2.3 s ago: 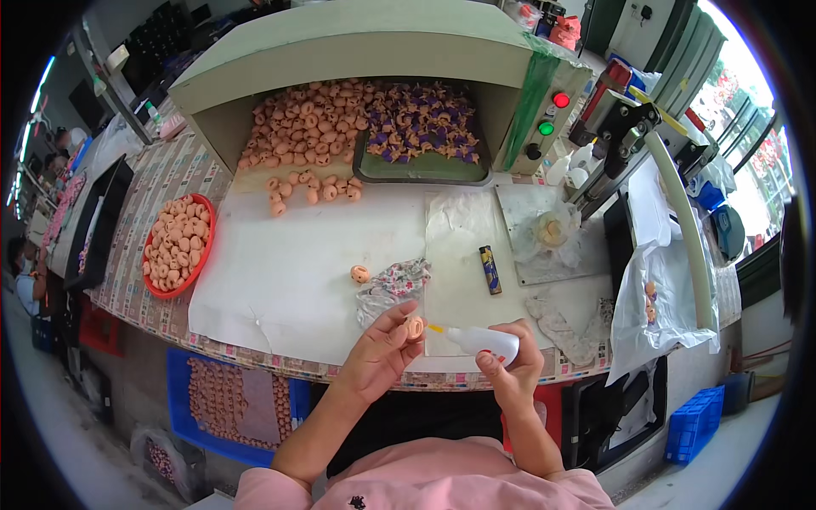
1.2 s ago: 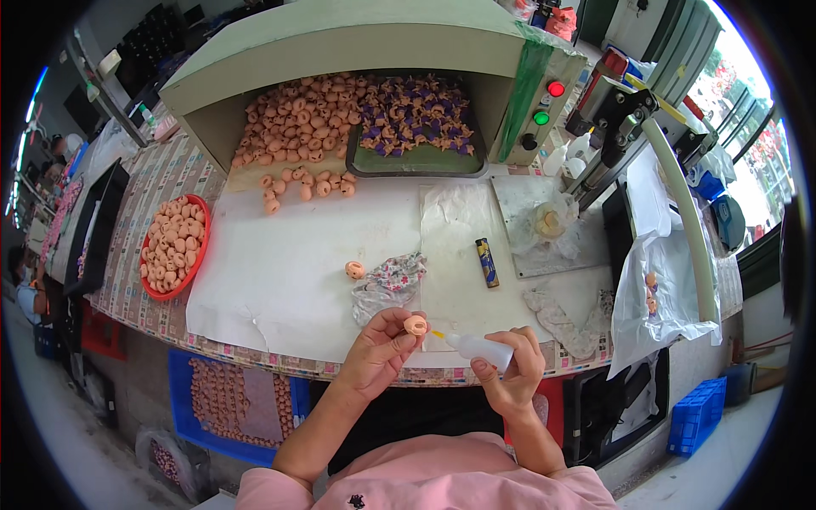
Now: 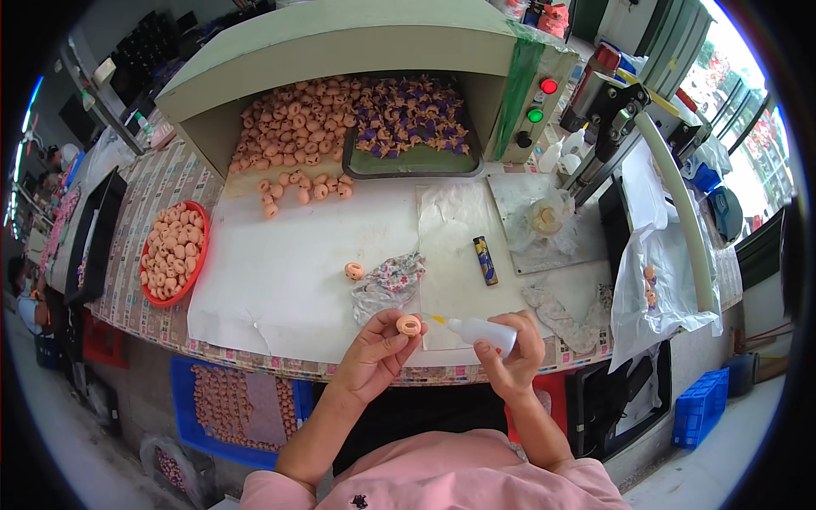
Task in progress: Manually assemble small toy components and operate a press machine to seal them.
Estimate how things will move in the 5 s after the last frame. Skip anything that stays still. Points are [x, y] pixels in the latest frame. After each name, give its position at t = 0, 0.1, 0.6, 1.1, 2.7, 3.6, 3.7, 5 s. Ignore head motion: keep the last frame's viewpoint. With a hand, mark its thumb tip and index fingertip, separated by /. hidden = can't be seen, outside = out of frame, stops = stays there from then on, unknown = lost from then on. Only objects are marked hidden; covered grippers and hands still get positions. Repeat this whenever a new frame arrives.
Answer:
white glue bottle with yellow nozzle: [483, 333] [470, 305] [438, 278] stops
peach doll head: [409, 326] [411, 306] [361, 332] [338, 346] [451, 341] [431, 328] [439, 328] [585, 224]
purple doll body: hidden hidden hidden hidden [471, 337] [437, 312] [444, 313] [579, 219]
left hand: [405, 338]/[401, 314] [404, 316]/[404, 294] [347, 340]/[356, 317] [319, 352]/[333, 328] [446, 342]/[448, 330] [422, 328]/[429, 309] [428, 329]/[434, 309] [582, 228]/[579, 215]
right hand: [475, 342]/[493, 324] [466, 305]/[481, 288] [422, 238]/[422, 225] [384, 136]/[383, 126] [475, 342]/[468, 327] [579, 232]/[574, 222] [573, 229]/[568, 219] [688, 131]/[707, 107]

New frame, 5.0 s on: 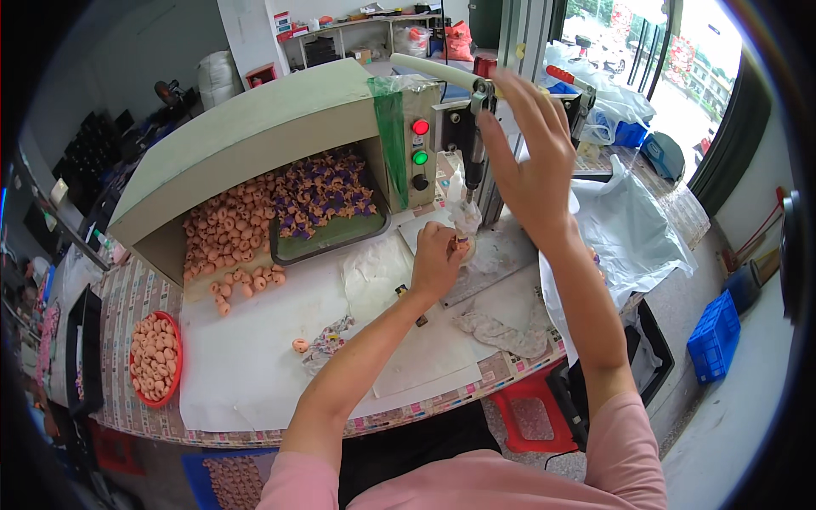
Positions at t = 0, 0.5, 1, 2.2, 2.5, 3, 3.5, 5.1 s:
white glue bottle with yellow nozzle: [362, 332] [362, 332] [362, 332] [412, 375] [410, 376] [420, 379] [419, 383] [353, 336]
cream press lever: [437, 70] [550, 165] [551, 185] stops
peach doll head: [300, 344] [300, 344] [298, 344] [363, 376] [365, 376] [365, 378] [366, 380] [322, 382]
left hand: [459, 251]/[450, 240] [429, 262]/[430, 242] [276, 356]/[275, 343] [332, 383]/[330, 365] [334, 384]/[332, 365] [337, 385]/[332, 366] [341, 387]/[335, 367] [277, 387]/[277, 366]
right hand: [481, 122]/[494, 83] [615, 214]/[577, 198] [374, 327]/[370, 305] [360, 387]/[377, 365] [360, 387]/[374, 364] [370, 386]/[382, 368] [369, 391]/[383, 370] [313, 316]/[312, 306]

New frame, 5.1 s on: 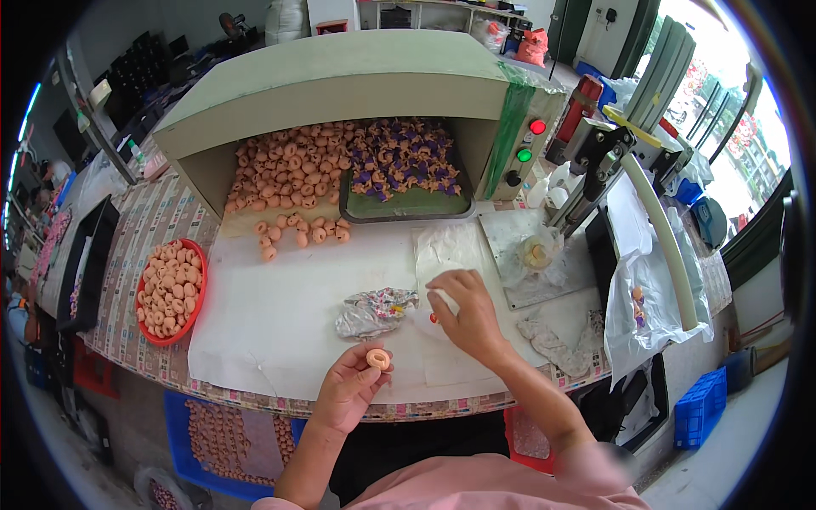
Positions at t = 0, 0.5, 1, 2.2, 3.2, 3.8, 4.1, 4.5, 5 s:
peach doll head: [379, 360] [375, 392] [383, 352] [454, 375] [450, 368] [553, 261] [573, 260] [576, 260] hidden
purple doll body: hidden hidden [420, 320] [467, 369] [457, 359] [551, 248] [566, 253] [567, 254] hidden
left hand: [376, 370]/[378, 345] [369, 404]/[375, 376] [379, 364]/[384, 337] [454, 383]/[455, 367] [447, 376]/[449, 355] [559, 265]/[552, 259] [573, 259]/[568, 247] [572, 264]/[572, 251] [537, 266]/[541, 243]
right hand: [435, 296]/[437, 286] [391, 193]/[371, 183] [415, 331]/[406, 312] [492, 353]/[488, 340] [573, 272]/[580, 261] [653, 312]/[656, 303] [640, 302]/[643, 294] [669, 137]/[687, 122] [710, 308]/[694, 289]

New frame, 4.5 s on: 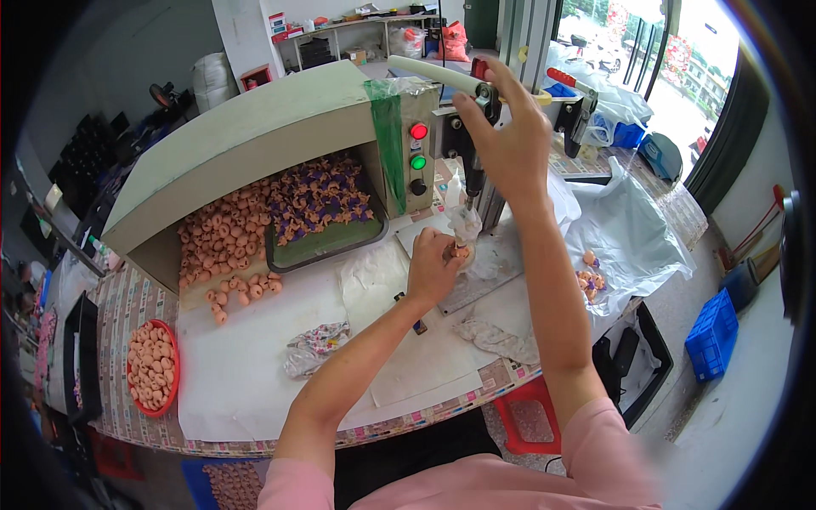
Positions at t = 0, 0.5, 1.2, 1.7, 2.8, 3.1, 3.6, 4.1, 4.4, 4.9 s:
white glue bottle with yellow nozzle: [361, 345] [361, 345] [361, 345] [361, 345] [416, 377] [409, 383] [409, 381] [415, 386] stops
cream press lever: [436, 73] [543, 192] [551, 197] stops
peach doll head: hidden hidden hidden hidden [327, 378] [331, 379] [333, 380] [338, 378] stops
handful of peach doll heads: [217, 305] [217, 305] [203, 298] [227, 339] [350, 411] stops
left hand: [459, 259]/[454, 247] [412, 274]/[411, 250] [218, 305]/[199, 288] [202, 321]/[204, 312] [315, 384]/[329, 370] [312, 377]/[337, 372] [315, 377]/[340, 371] [328, 385]/[339, 369] [329, 385]/[340, 368] [335, 386]/[342, 369]
right hand: [482, 87]/[500, 57] [582, 281]/[554, 261] [414, 371]/[407, 353] [367, 357]/[360, 345] [367, 389]/[382, 368] [362, 396]/[380, 371] [366, 391]/[383, 368] [377, 391]/[389, 373] [376, 393]/[388, 375] [385, 390]/[396, 372]

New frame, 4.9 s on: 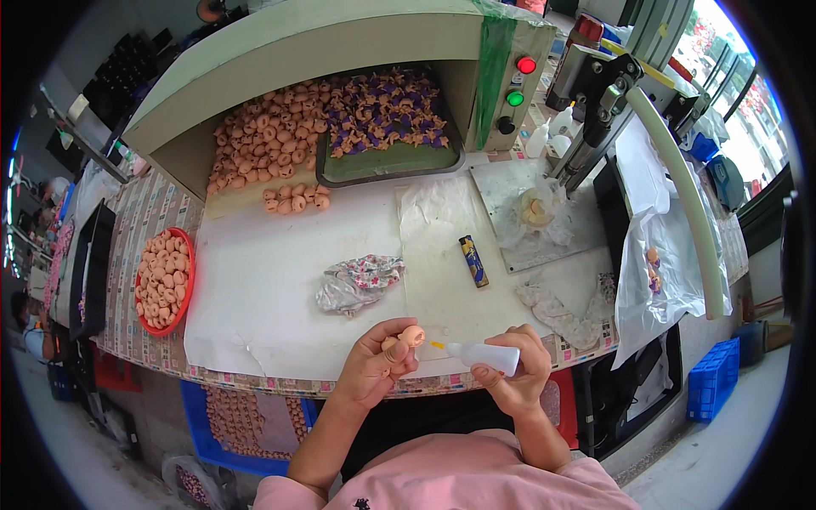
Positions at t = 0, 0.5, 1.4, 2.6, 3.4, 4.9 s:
white glue bottle with yellow nozzle: [487, 357] [487, 351] [417, 282] stops
peach doll head: [413, 337] [413, 336] [346, 357] [308, 354] [357, 347] [408, 346]
purple doll body: hidden hidden hidden hidden [397, 315] [419, 335]
handful of peach doll heads: [393, 361] [394, 360] [335, 395] [295, 395] [342, 388] [382, 380]
left hand: [401, 345]/[411, 323] [402, 344]/[412, 322] [328, 368]/[347, 339] [287, 368]/[312, 341] [339, 356]/[360, 331] [401, 354]/[412, 338]
right hand: [471, 365]/[490, 344] [472, 362]/[492, 341] [401, 195]/[402, 170] [351, 118]/[343, 104] [390, 323]/[394, 305] [634, 212]/[630, 186]

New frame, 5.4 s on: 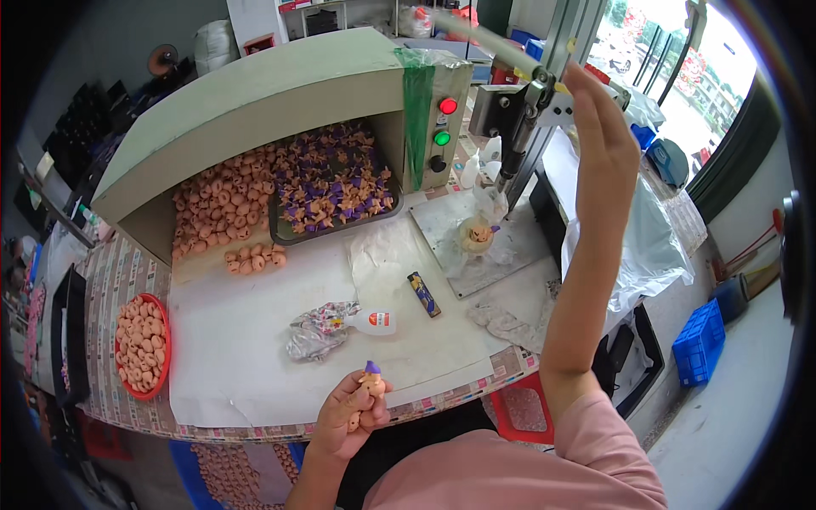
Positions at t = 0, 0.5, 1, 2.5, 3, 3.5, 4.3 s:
white glue bottle with yellow nozzle: [374, 321] [374, 321] hidden hidden hidden [387, 325] [429, 364]
cream press lever: [485, 41] [485, 50] [485, 50] [616, 190] [604, 193] stops
peach doll head: [478, 235] [507, 246] [627, 274] hidden hidden hidden hidden
purple doll body: [491, 229] [518, 255] [626, 287] hidden hidden hidden hidden
peach doll head: [372, 384] [370, 374] [432, 296] hidden hidden hidden hidden
purple doll body: [372, 368] [363, 359] [420, 283] hidden hidden hidden hidden
handful of peach doll heads: [361, 418] [360, 410] hidden hidden [350, 360] [307, 399] [339, 384]
left hand: [361, 392]/[375, 376] [360, 385]/[369, 363] [434, 297]/[435, 291] [466, 245]/[457, 230] [335, 331]/[355, 312] [292, 380]/[301, 360] [333, 376]/[342, 356]
right hand: [583, 102]/[574, 78] [512, 257]/[511, 234] [624, 280]/[627, 267] [673, 215]/[641, 205] [384, 323]/[379, 296] [357, 357]/[353, 320] [385, 395]/[402, 364]

